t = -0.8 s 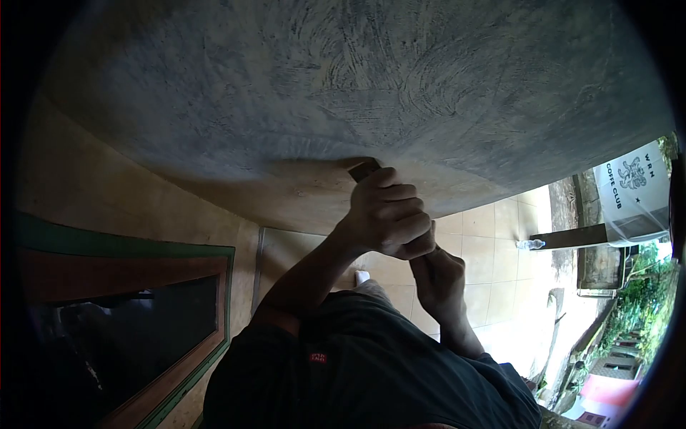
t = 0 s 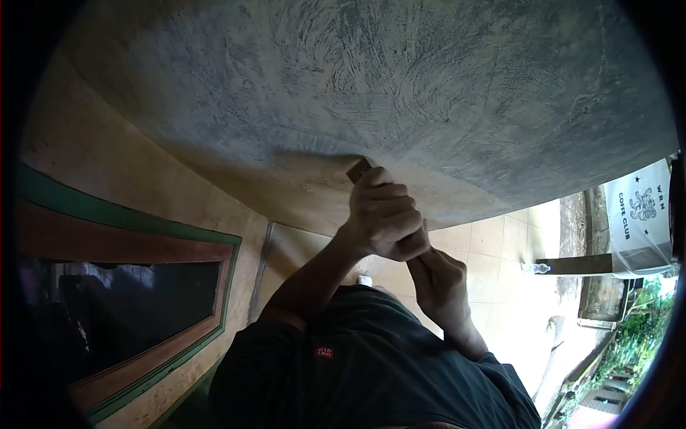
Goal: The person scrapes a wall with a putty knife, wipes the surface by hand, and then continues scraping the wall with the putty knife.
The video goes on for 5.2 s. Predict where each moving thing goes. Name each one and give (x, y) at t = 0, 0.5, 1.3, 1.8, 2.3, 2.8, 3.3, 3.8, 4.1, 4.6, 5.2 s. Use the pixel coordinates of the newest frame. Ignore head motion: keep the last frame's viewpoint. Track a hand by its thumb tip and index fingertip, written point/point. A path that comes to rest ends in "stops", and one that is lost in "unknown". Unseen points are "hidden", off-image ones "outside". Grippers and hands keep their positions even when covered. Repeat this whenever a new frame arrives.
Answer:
putty knife with black and red handle: (391, 212) (384, 212) (410, 217) (394, 207) (401, 215) (363, 218) (327, 208) (326, 211) (329, 213) (324, 214) (277, 205)
left hand: (415, 222)/(396, 229) (404, 220)/(385, 226) (431, 230)/(413, 234) (415, 218)/(398, 222) (415, 227)/(397, 231) (283, 234)/(277, 218) (345, 210)/(339, 233) (350, 212)/(332, 240) (354, 215)/(333, 240) (348, 215)/(329, 240) (284, 233)/(300, 230)
right hand: (414, 255)/(412, 254) (406, 259)/(402, 246) (430, 267)/(426, 248) (421, 260)/(415, 241) (415, 270)/(412, 244) (389, 258)/(374, 248) (336, 238)/(328, 235) (328, 241)/(317, 250) (328, 241)/(316, 253) (321, 245)/(312, 251) (336, 231)/(338, 250)

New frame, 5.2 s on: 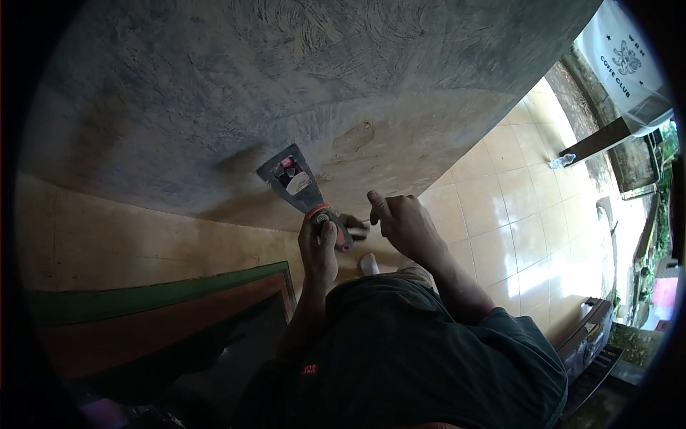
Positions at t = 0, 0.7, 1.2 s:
putty knife with black and red handle: (307, 199) (353, 181) (359, 171)
left hand: (326, 221)/(339, 213) (355, 202)/(364, 214) (367, 197)/(379, 206)
right hand: (372, 197)/(382, 215) (355, 153)/(352, 163) (359, 144)/(362, 154)

